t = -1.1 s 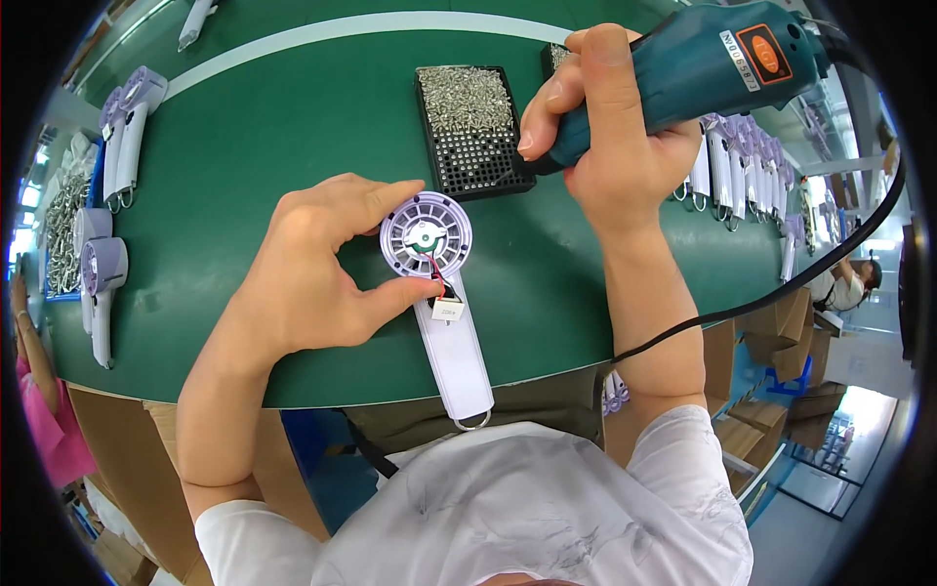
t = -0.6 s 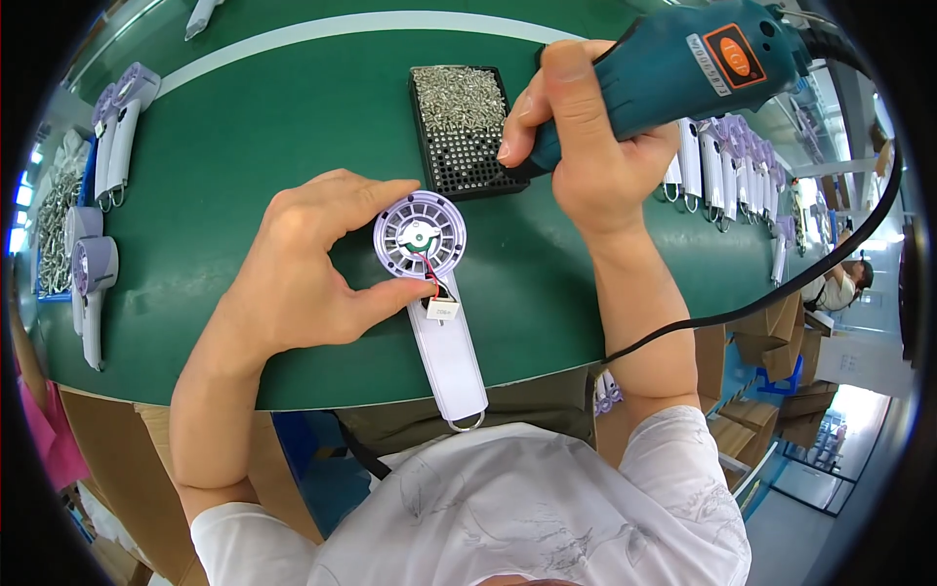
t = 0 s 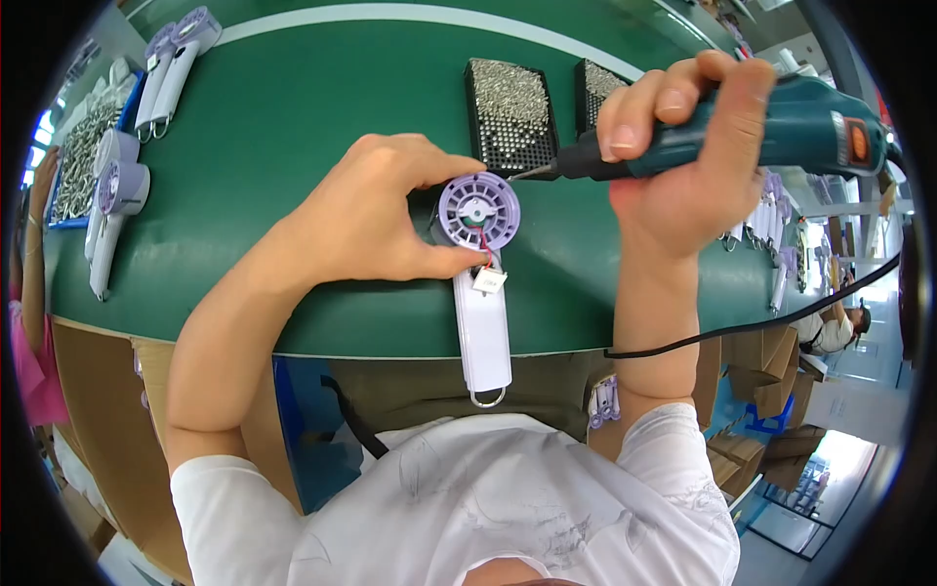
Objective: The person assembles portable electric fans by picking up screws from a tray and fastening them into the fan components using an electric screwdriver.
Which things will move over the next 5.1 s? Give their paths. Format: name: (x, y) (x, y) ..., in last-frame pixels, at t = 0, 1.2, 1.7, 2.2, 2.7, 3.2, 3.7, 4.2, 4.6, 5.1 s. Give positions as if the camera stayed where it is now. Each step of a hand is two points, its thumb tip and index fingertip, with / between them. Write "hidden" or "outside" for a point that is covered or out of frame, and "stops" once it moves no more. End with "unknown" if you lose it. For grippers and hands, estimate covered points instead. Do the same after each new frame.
teal electric screwdriver: (732, 135) (523, 77) (807, 122) (746, 113) (742, 110) (739, 107) (737, 108) (733, 106) (782, 142) (751, 208)
white and purple handheld fan with exposed wires: (480, 278) (476, 276) (471, 279) (466, 277) (466, 279) (467, 276) (469, 277) (470, 277) (491, 285) (502, 288)
left hand: (462, 247)/(478, 171) (443, 236)/(476, 134) (459, 255)/(469, 179) (451, 260)/(465, 177) stops
right hand: (769, 90)/(688, 47) (367, 152)/(400, 145) (758, 76)/(727, 55) (724, 71)/(702, 90) unknown

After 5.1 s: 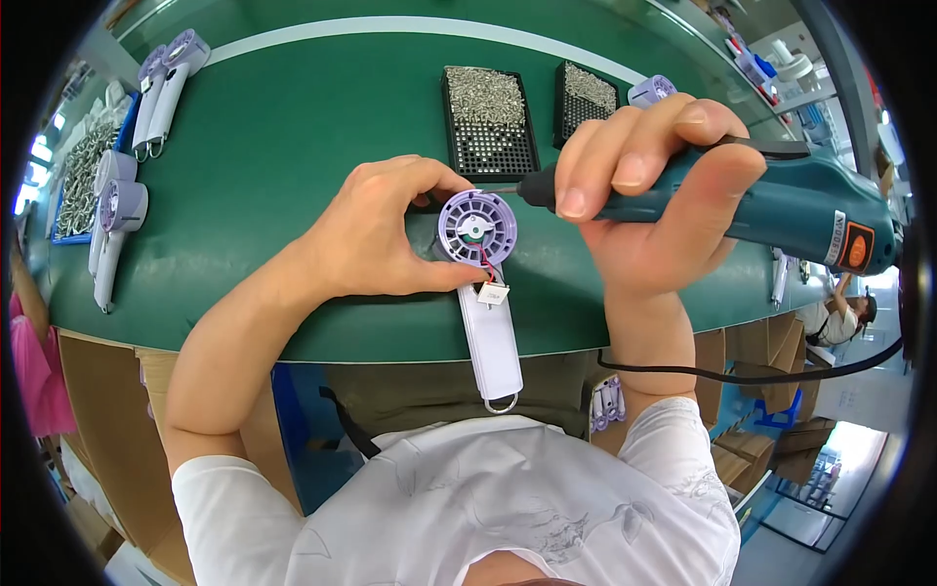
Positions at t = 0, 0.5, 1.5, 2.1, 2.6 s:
teal electric screwdriver: (725, 198) (681, 149) (684, 96) (657, 91) (643, 86)
right hand: (770, 187)/(694, 104) (540, 115)/(550, 101) (622, 58)/(602, 58) (573, 64)/(563, 72) (553, 65)/(558, 66)

